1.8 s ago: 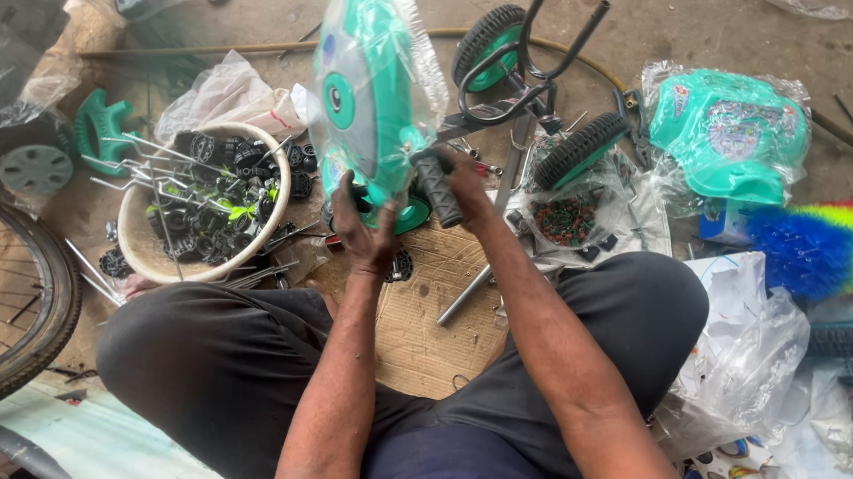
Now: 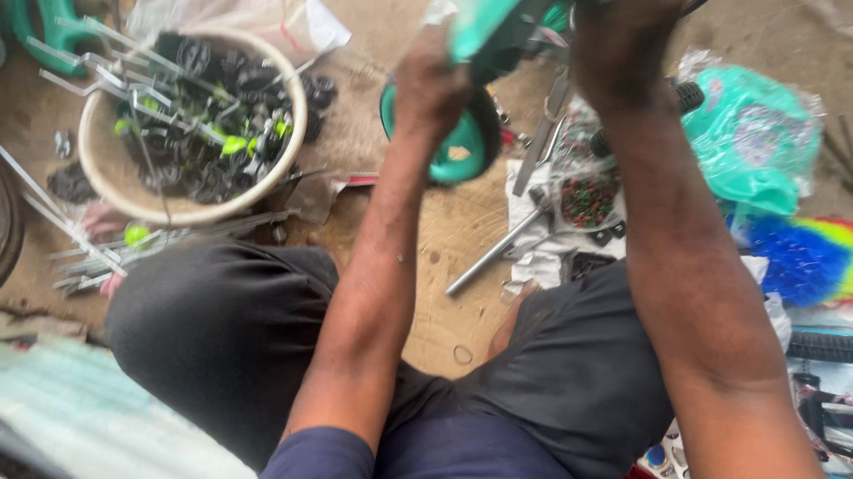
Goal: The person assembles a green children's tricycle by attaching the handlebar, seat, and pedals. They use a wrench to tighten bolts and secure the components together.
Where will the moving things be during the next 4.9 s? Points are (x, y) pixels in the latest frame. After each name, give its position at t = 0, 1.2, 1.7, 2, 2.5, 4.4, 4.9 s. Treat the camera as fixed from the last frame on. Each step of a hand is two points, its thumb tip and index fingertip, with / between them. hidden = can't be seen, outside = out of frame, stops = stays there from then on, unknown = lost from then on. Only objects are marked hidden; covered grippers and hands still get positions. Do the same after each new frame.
green children's tricycle: (486, 60) (614, 39) (602, 28) (593, 35) (594, 43) (502, 88) (494, 80)
left hand: (453, 59)/(450, 17) outside outside outside outside unknown
right hand: (537, 11)/outside (632, 31)/(629, 18) (620, 12)/outside (614, 14)/(621, 4) (630, 19)/outside (518, 41)/(511, 47) (525, 36)/(510, 49)

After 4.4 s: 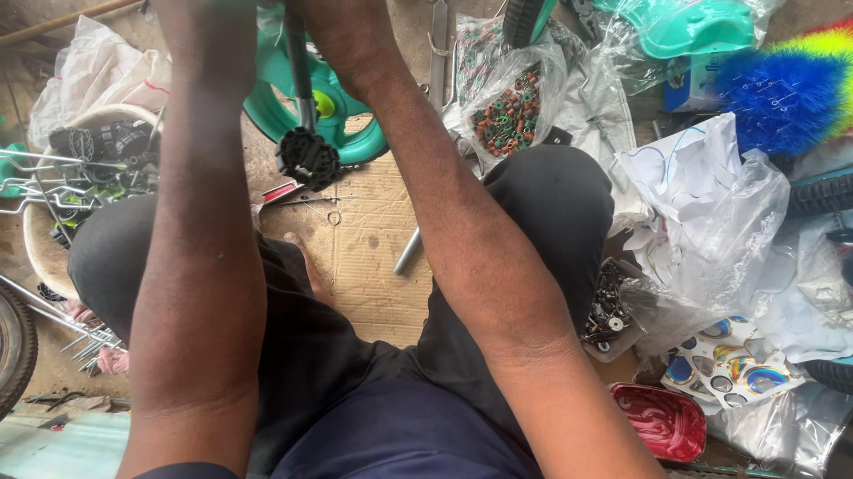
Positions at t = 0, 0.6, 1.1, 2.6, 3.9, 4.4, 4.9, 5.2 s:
green children's tricycle: (304, 60) (298, 54) (278, 45) outside outside outside outside outside
right hand: (286, 4)/(289, 13) outside/(296, 13) outside/(270, 0) outside outside outside outside (294, 2)/outside

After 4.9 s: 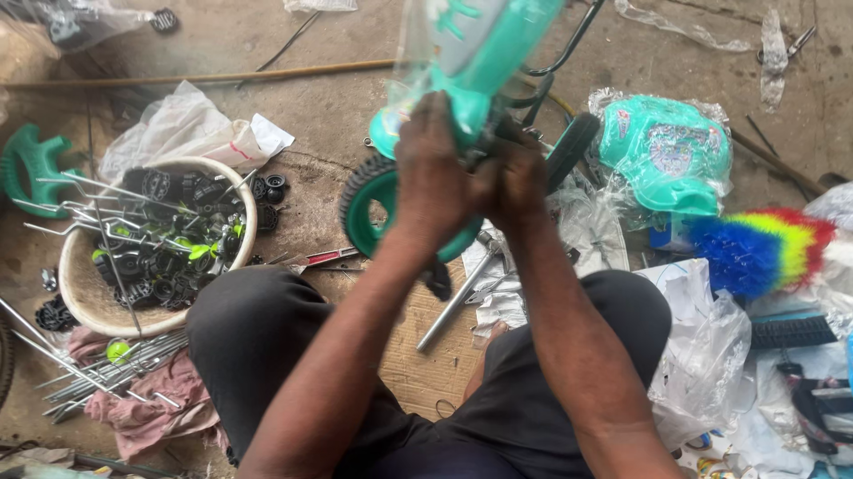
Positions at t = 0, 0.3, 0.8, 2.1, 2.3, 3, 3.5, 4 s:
green children's tricycle: (467, 113) (437, 111) (442, 117) (414, 124) (412, 117) (429, 118) (434, 116) (439, 115)
left hand: (481, 161)/(434, 94) (438, 140)/(413, 81) (432, 132)/(416, 98) (401, 160)/(377, 147) (401, 160)/(375, 151) (402, 160)/(384, 154) (410, 161)/(388, 155) (418, 158)/(392, 156)
right hand: (495, 143)/(477, 134) (454, 145)/(432, 117) (446, 155)/(434, 133) (437, 298)/(434, 293) (431, 246)/(430, 242) (425, 161)/(427, 151) stops

